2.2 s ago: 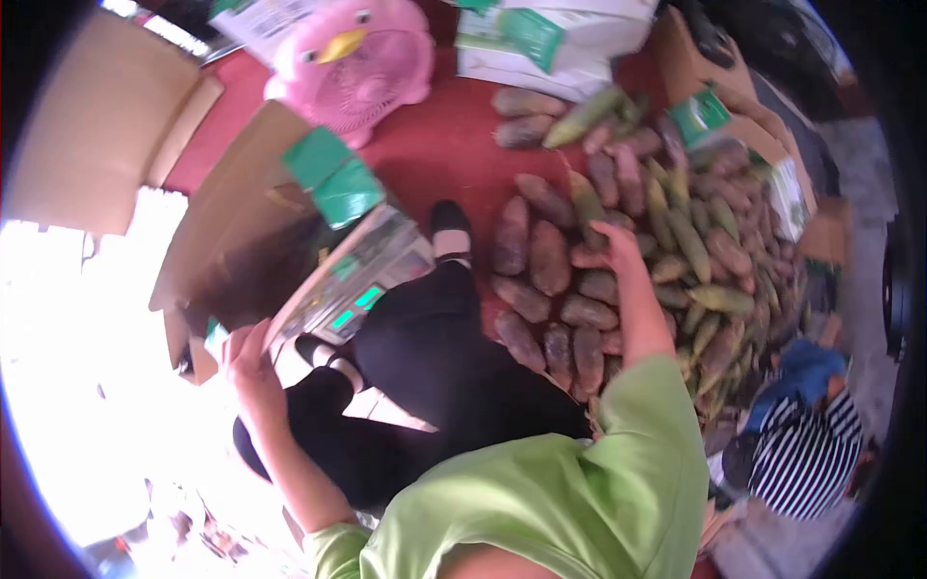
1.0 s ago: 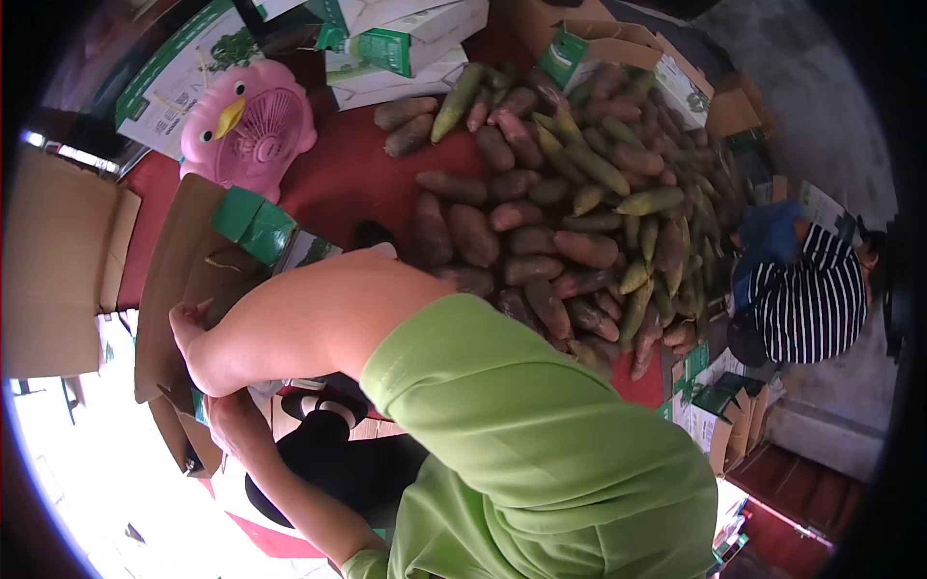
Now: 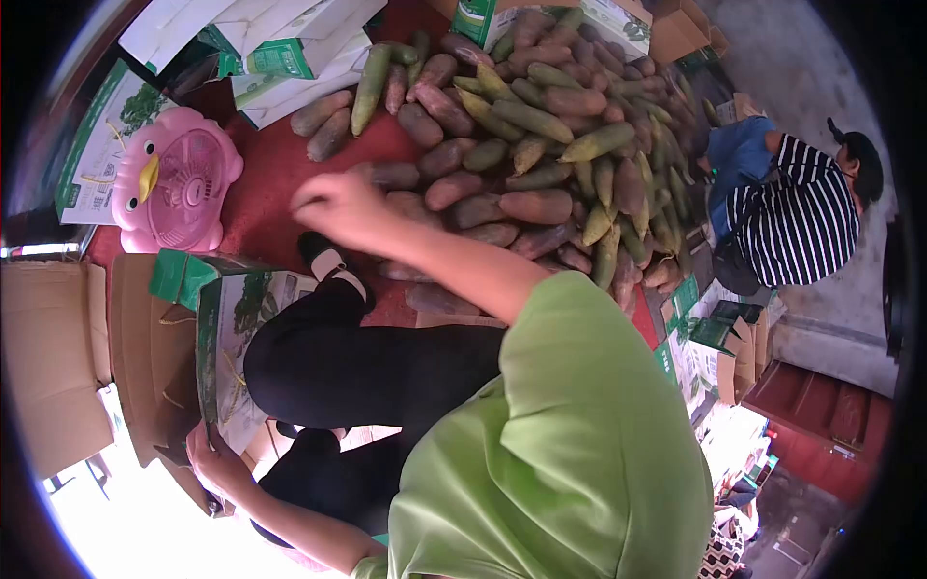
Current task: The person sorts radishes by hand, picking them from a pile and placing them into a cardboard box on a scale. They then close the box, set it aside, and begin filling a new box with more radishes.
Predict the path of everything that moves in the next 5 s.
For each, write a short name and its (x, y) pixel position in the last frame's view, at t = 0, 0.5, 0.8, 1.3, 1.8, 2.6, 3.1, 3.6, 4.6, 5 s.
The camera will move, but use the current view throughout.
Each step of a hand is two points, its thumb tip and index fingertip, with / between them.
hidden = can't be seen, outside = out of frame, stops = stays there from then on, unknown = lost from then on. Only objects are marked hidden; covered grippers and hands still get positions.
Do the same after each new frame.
green and white cardboard box: (196, 362) (201, 356) (201, 355) (203, 354) (198, 359) (179, 391) (193, 386) (205, 367) (198, 356) (198, 355)
green radish: (604, 177) (604, 177) (604, 177) (601, 171) (507, 149) (103, 302) hidden hidden hidden hidden
green radish: (561, 317) (561, 317) (561, 317) (561, 317) (561, 317) (561, 317) (561, 317) (561, 317) (560, 321) (520, 298)
right hand: (300, 215)/(300, 207) (616, 214)/(624, 219) (593, 214)/(595, 218) (600, 193)/(605, 190) (567, 130)/(564, 124) (50, 283)/(55, 288) (148, 235)/(150, 233) (513, 203)/(513, 203) (552, 312)/(550, 293) (555, 308)/(559, 286)

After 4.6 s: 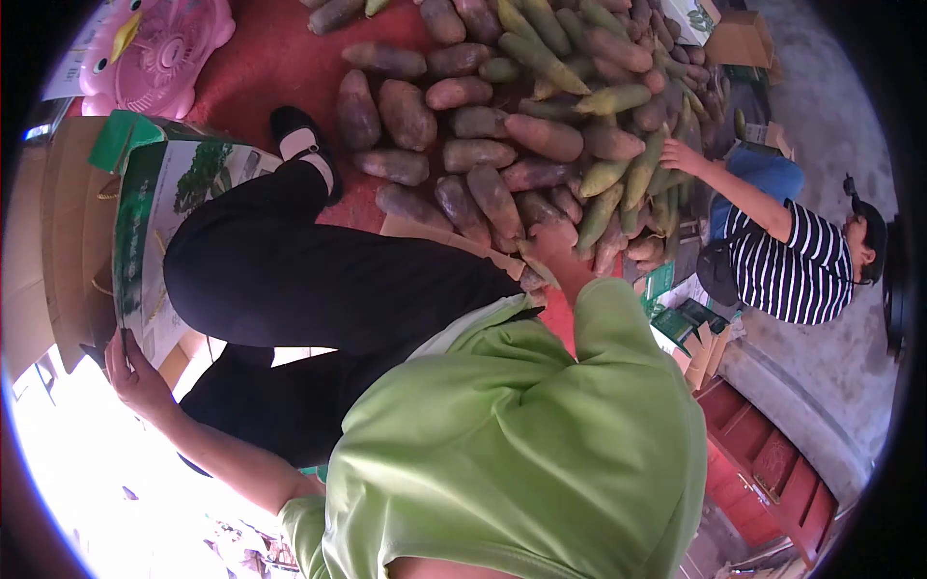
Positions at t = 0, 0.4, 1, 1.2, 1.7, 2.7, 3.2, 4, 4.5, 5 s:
green and white cardboard box: (130, 239) (130, 238) (112, 270) (103, 268) (102, 265) (133, 242) (132, 227) (132, 227) (132, 245) (114, 254)
green radish: (539, 265) (511, 227) (342, 40) hidden hidden hidden hidden hidden hidden hidden
long green radish: (543, 62) (543, 62) (543, 62) (543, 62) (543, 62) (543, 62) (532, 65) (522, 83) (465, 53) (174, 66)
left hand: (126, 336)/(121, 325) (124, 338)/(119, 325) (131, 349)/(121, 332) (132, 346)/(124, 331) (133, 352)/(124, 330) (123, 342)/(109, 327) (111, 357)/(105, 337) (110, 359)/(107, 338) (124, 363)/(119, 349) (121, 357)/(114, 352)
right hand: (531, 252)/(534, 232) (535, 249)/(546, 227) (446, 16)/outside unknown

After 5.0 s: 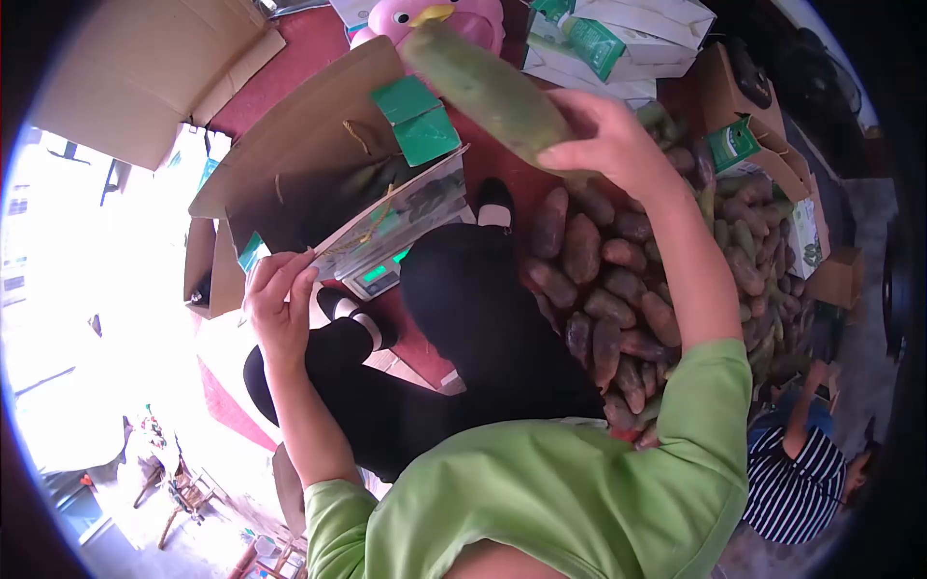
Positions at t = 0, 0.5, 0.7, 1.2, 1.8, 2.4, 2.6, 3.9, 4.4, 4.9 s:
long green radish: (490, 97) (335, 128) (299, 182) hidden hidden hidden hidden hidden hidden hidden
green radish: (659, 251) (659, 251) (659, 251) (659, 251) (659, 251) (659, 251) (659, 251) (657, 257) (655, 226) (460, 99)
left hand: (315, 266)/(306, 255) (311, 267)/(302, 258) (310, 264)/(302, 256) (282, 265)/(286, 249) (274, 259)/(281, 247) (282, 256)/(279, 246) (286, 252)/(283, 242) (273, 255)/(278, 245) (317, 263)/(301, 263) (307, 266)/(297, 264)
right hand: (549, 160)/(532, 109) (398, 144)/(392, 100) (339, 192)/(329, 145) (564, 144)/(563, 128) (619, 298)/(623, 289) (630, 296)/(633, 291) (631, 290)/(633, 286) (662, 243)/(657, 257) (658, 234)/(656, 237) (479, 99)/(458, 68)

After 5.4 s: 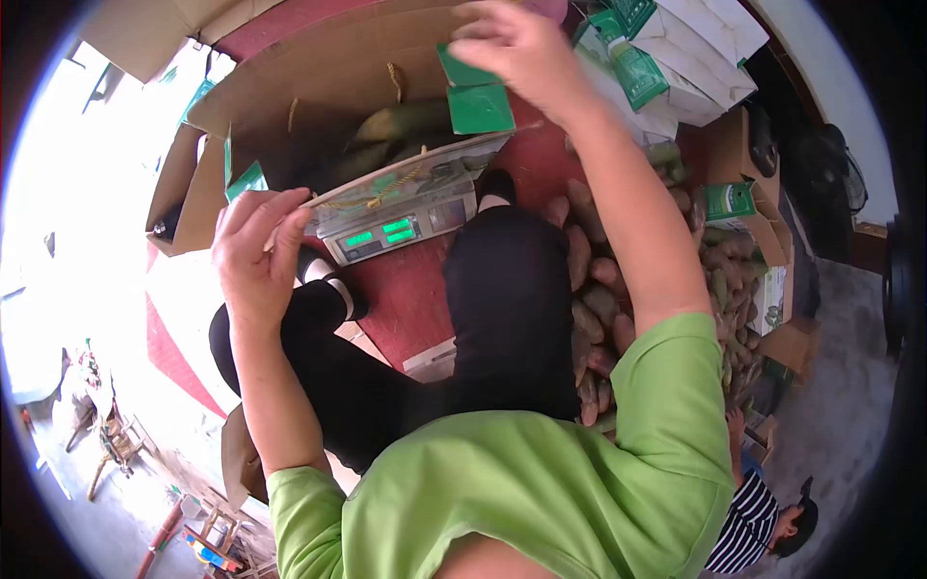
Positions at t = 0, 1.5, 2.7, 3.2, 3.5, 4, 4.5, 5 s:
green and white cardboard box: (362, 130) (362, 141) (345, 135) (240, 216) (192, 325) (214, 407) stops
green and white cardboard box: hidden hidden (196, 507) (196, 507) (196, 507) (196, 507) (210, 515) (237, 496)
left hand: (309, 208)/(301, 196) (141, 216)/(162, 192) (207, 176)/(234, 186) (151, 298)/(178, 290) (154, 407)/(174, 394) (199, 491)/(206, 486) (297, 533)/(294, 516) (290, 512)/(290, 505)
right hand: (455, 51)/(458, 17) (596, 173)/(592, 162) (497, 94)/(478, 80) (345, 102)/(335, 87) (208, 253)/(210, 233) (242, 347)/(239, 335) (279, 393)/(274, 385) (287, 385)/(278, 373)

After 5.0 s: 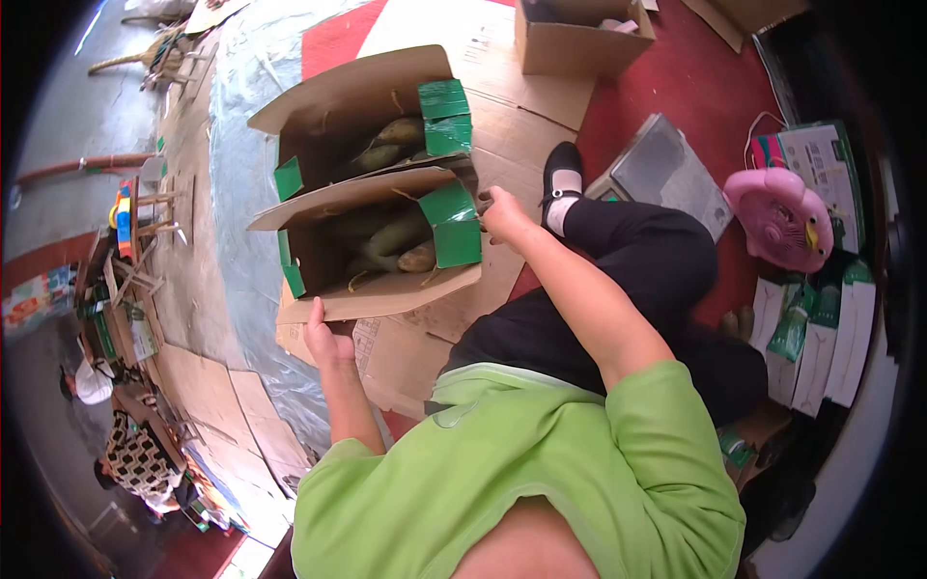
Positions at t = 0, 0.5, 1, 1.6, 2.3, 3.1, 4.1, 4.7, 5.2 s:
green and white cardboard box: (369, 133) (369, 133) (369, 133) (389, 126) (368, 178) (627, 336) stops
green and white cardboard box: (377, 243) (389, 241) (365, 266) (375, 290) (375, 290) hidden hidden hidden hidden
left hand: (318, 298)/(321, 290) (320, 305)/(318, 293) (290, 318)/(280, 298) (379, 194)/(380, 142) (346, 242)/(351, 234) (682, 262)/(692, 259) (757, 306)/(758, 307) (753, 286)/(757, 280) (752, 290)/(756, 283)
right hand: (487, 215)/(483, 195) (485, 213)/(480, 199) (453, 274)/(461, 252) (500, 192)/(493, 182) (493, 185)/(488, 175) (830, 286)/(833, 276) (834, 331)/(856, 333) (845, 308)/(870, 284) (854, 321)/(870, 293)

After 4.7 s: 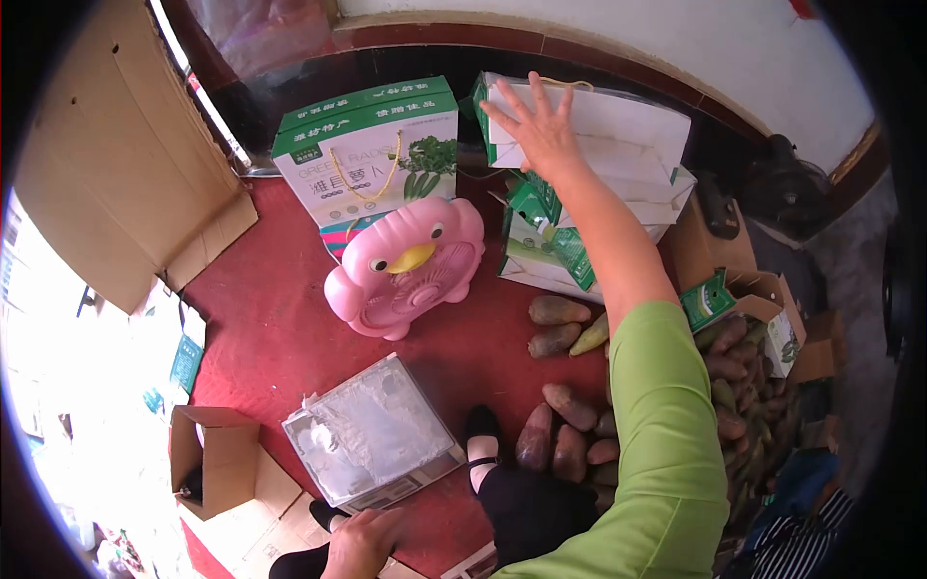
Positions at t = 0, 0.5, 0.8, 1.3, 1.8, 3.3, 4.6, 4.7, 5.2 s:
green and white cardboard box: (587, 127) (595, 129) (591, 141) (622, 149) (617, 146) (441, 483) (388, 516) (395, 516) (421, 528)
left hand: (398, 532)/(399, 512) (408, 525)/(406, 508) (406, 530)/(405, 513) (409, 538)/(411, 521) (397, 538)/(397, 519) outside (355, 562)/(365, 539) (348, 562)/(356, 539) (349, 563)/(352, 544)
right hand: (530, 166)/(485, 105) (552, 142)/(500, 103) (651, 187)/(617, 139) (572, 207)/(581, 175) (518, 150)/(539, 135) (743, 450)/(727, 425) (534, 450)/(526, 431) (561, 458)/(555, 442) (606, 519)/(612, 512)

